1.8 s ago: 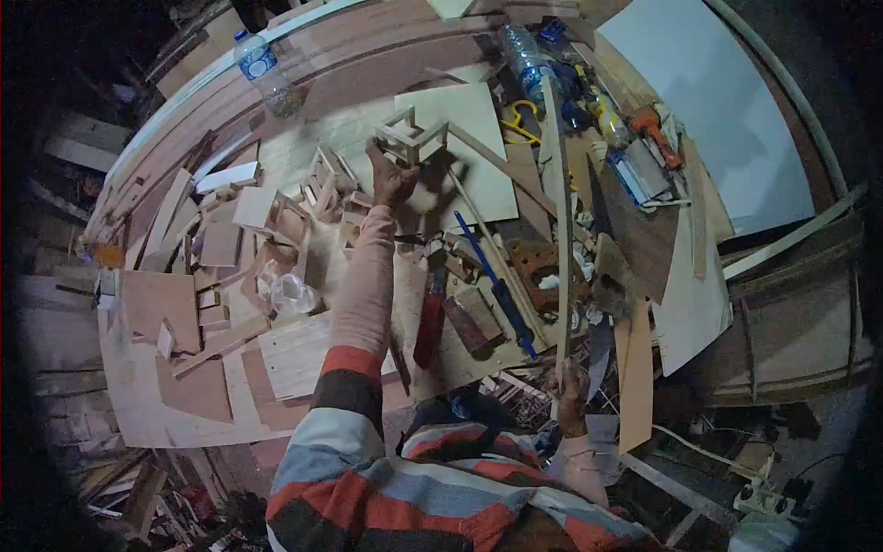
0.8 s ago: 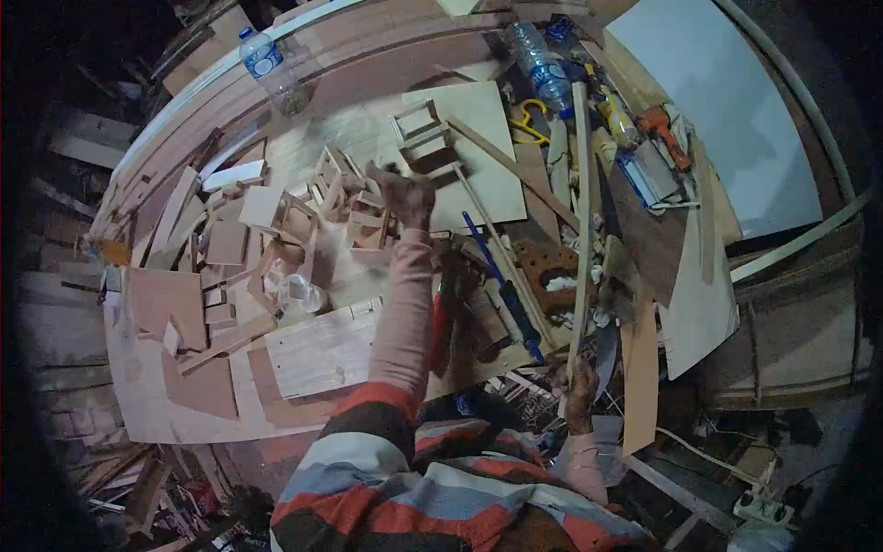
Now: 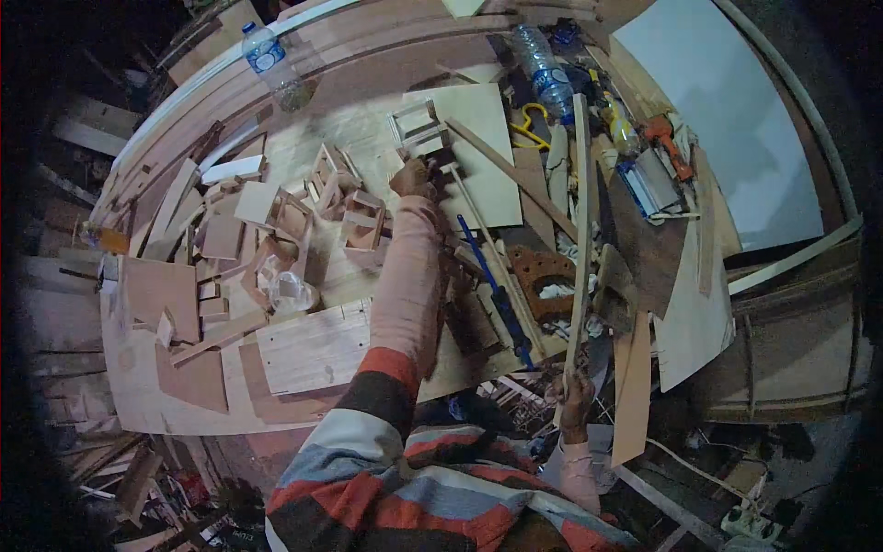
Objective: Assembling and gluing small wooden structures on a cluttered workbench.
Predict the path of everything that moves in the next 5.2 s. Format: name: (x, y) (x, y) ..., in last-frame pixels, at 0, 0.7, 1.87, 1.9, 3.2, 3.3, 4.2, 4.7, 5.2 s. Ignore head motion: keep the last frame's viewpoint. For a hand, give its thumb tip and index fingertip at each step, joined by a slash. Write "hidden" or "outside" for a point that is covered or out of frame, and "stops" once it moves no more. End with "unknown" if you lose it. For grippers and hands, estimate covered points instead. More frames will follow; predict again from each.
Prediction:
long pale wooden strip: (585, 237) (578, 234) (564, 234) (563, 235) (555, 228) (555, 228) (534, 215) (557, 211) (555, 202)
left hand: (431, 161)/(425, 164) (428, 164)/(424, 168) (434, 152)/(369, 159) (433, 152)/(369, 158) (414, 161)/(360, 143) (415, 162)/(361, 143) (452, 293)/(448, 268) (382, 390)/(357, 365) (307, 429)/(302, 418)
right hand: (571, 371)/(560, 380) (564, 370)/(555, 374) (562, 371)/(559, 370) (561, 371)/(558, 370) (557, 364)/(557, 371) (556, 363)/(556, 369) (539, 348)/(541, 337) (573, 324)/(582, 308) (559, 307)/(587, 280)

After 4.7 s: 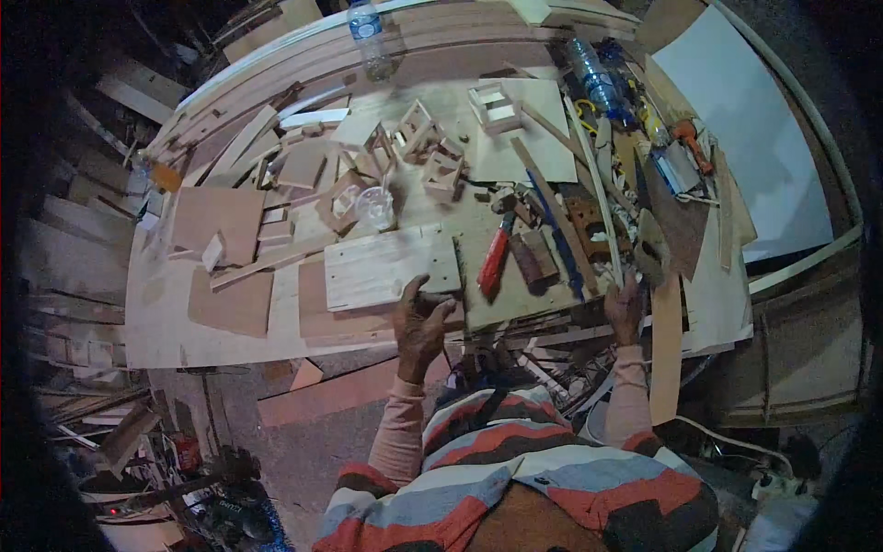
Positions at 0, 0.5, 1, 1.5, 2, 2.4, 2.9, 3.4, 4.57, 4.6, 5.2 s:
small open wooden chair frame: (494, 108) (494, 108) (494, 108) (494, 108) (494, 105) (493, 104) (486, 101) (485, 100) (457, 101) stops
long pale wooden strip: (600, 190) (600, 177) (593, 174) (612, 191) stops
left hand: (450, 304)/(429, 278) (355, 353)/(350, 344) (276, 319)/(257, 315) (270, 308)/(252, 314) stops
right hand: (614, 283)/(621, 272) (601, 269)/(626, 247) (564, 192)/(584, 169) (499, 133)/(537, 108) (486, 130)/(540, 103) (485, 127)/(536, 98) (479, 127)/(529, 94) (468, 125)/(515, 93) (463, 122)/(496, 90) (464, 124)/(496, 92) (476, 143)/(487, 112)

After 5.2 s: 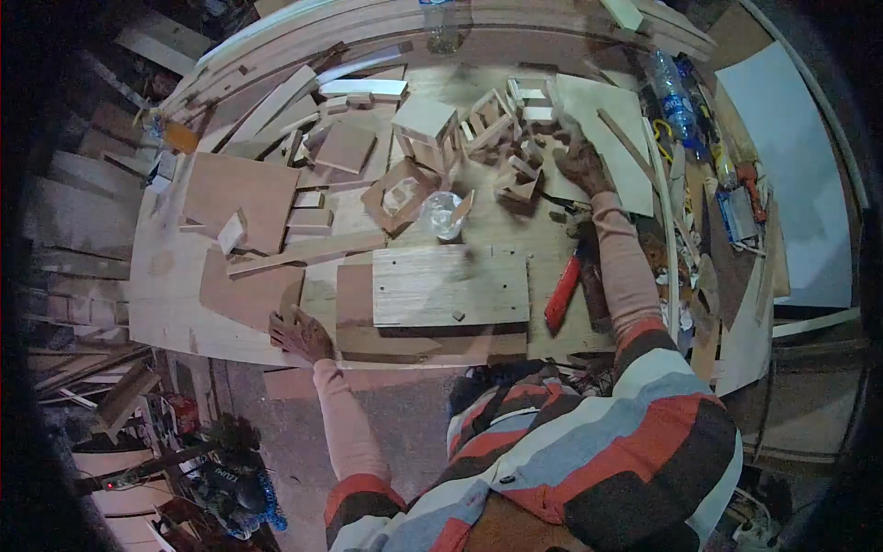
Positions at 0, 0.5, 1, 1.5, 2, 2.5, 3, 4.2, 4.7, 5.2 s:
miniature wooden table with short legs: (519, 178) (517, 180) (529, 201) (505, 267) (503, 264) (503, 264) (500, 265) (494, 257) (498, 259) (501, 260)
left hand: (293, 307)/(274, 312) (296, 302)/(276, 306) (296, 303)/(275, 307) (307, 312)/(276, 314) (478, 261)/(469, 230) (481, 278)/(456, 241) (483, 282)/(451, 245) (483, 281)/(438, 257) (482, 289)/(441, 261) (478, 288)/(447, 258)
right hand: (553, 149)/(568, 115) (513, 188)/(537, 125) (541, 229)/(565, 165) (536, 272)/(548, 214) (527, 281)/(528, 250) (538, 251)/(538, 231) (608, 276)/(617, 261) (584, 233)/(585, 213) (585, 225)/(594, 207) (571, 221)/(579, 212)

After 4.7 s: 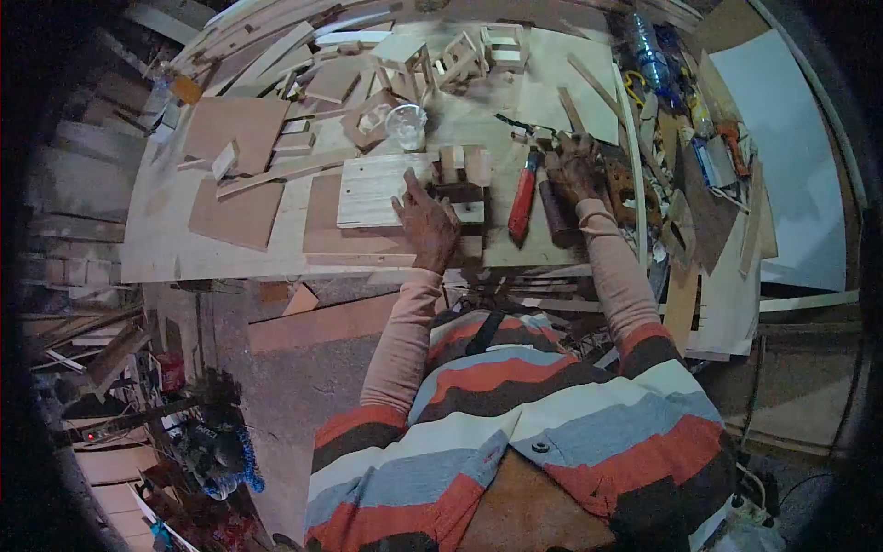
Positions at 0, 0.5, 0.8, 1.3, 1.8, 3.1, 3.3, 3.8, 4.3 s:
short flat wooden slat: hidden (535, 132) (499, 154) (449, 167) (459, 169) stops
left hand: (444, 202)/(405, 170) (439, 199)/(410, 166) (442, 198)/(416, 169) (434, 172)/(419, 161) (436, 165)/(430, 157) (436, 173)/(430, 168) stops
right hand: (551, 153)/(561, 138) (532, 141)/(540, 134) (512, 165)/(516, 153) (467, 182)/(471, 166) (474, 179)/(488, 157) (493, 179)/(498, 173) (489, 177)/(497, 164) stops

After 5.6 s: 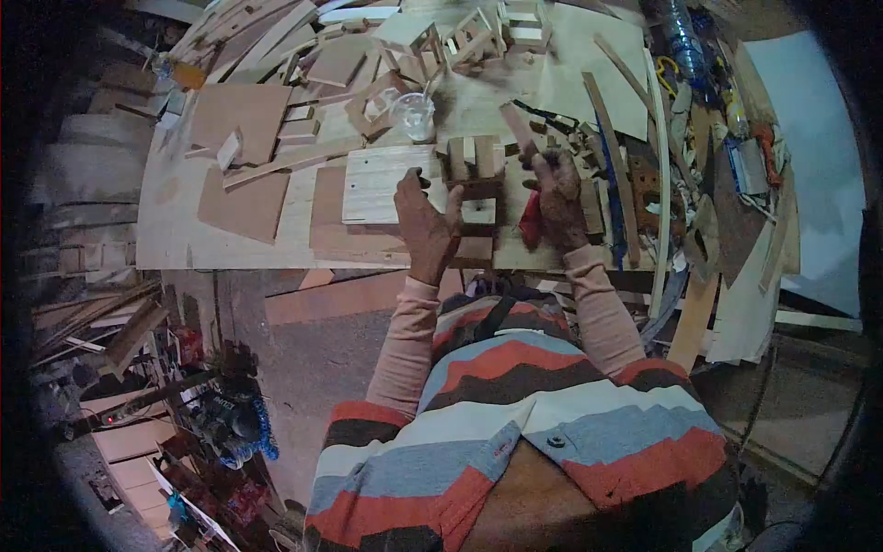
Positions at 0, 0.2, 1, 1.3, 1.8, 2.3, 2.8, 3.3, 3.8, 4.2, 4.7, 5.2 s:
short flat wooden slat: (521, 132) (513, 117) (489, 163) (446, 193) (443, 191) (452, 186) (452, 184) (453, 185) (446, 188) (442, 201) (458, 224) (437, 191)
left hand: (457, 188)/(419, 167) (457, 191)/(424, 168) (421, 204)/(413, 196) (449, 200)/(447, 197) (449, 195)/(433, 176) (457, 193)/(435, 174) (457, 194)/(434, 175) (457, 192)/(438, 179) (456, 189)/(417, 175) (444, 207)/(425, 185) (454, 231)/(447, 214) (454, 215)/(430, 193)
right hand: (535, 153)/(535, 149) (523, 135)/(520, 137) (508, 186)/(515, 178) (466, 223)/(474, 208) (497, 177)/(495, 161) (490, 181)/(483, 160) (488, 177)/(482, 161) (488, 177)/(483, 162) (492, 175)/(485, 159) (480, 210)/(480, 203) (478, 194)/(480, 195) (488, 176)/(492, 159)

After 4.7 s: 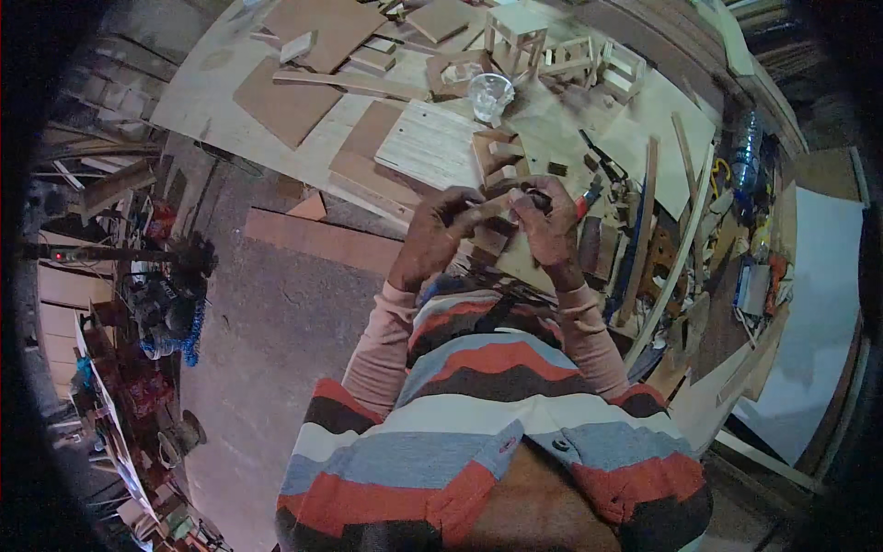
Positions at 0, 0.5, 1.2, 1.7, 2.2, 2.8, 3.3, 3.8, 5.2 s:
short flat wooden slat: (486, 210) (481, 170) (496, 174) (497, 174) (497, 172) (500, 173) (501, 173) (505, 177) (508, 178)
left hand: (481, 213)/(480, 196) (487, 199)/(473, 170) (494, 177)/(482, 153) (490, 165)/(479, 147) (492, 162)/(486, 136) (496, 164)/(497, 135) (489, 162)/(499, 138) (490, 162)/(502, 144) (494, 164)/(501, 146)
right hand: (517, 192)/(517, 194) (532, 180)/(541, 168) (530, 186)/(532, 167) (527, 183)/(529, 167) (527, 178)/(532, 167) (496, 191)/(517, 168) (499, 184)/(516, 166) (501, 188)/(524, 159) (504, 186)/(527, 162)

